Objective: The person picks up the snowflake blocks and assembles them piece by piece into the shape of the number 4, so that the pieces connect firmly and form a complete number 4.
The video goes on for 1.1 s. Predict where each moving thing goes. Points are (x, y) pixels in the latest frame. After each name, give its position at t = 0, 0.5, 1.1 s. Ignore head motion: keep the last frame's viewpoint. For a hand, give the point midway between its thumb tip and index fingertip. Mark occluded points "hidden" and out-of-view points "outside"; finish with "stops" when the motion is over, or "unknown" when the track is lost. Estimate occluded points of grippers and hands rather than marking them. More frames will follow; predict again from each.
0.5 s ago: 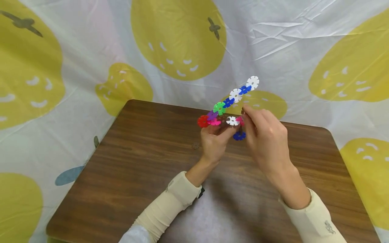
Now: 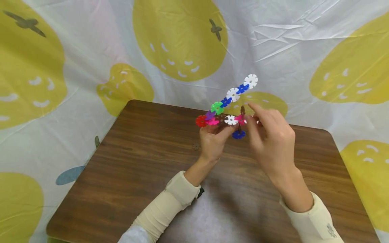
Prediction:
right hand: (249, 110) (284, 119) (230, 146)

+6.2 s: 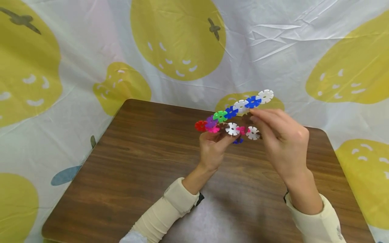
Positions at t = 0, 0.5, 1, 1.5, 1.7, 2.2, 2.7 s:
right hand: (250, 115) (250, 116) (249, 116) (258, 113) (272, 102) (272, 104) unknown

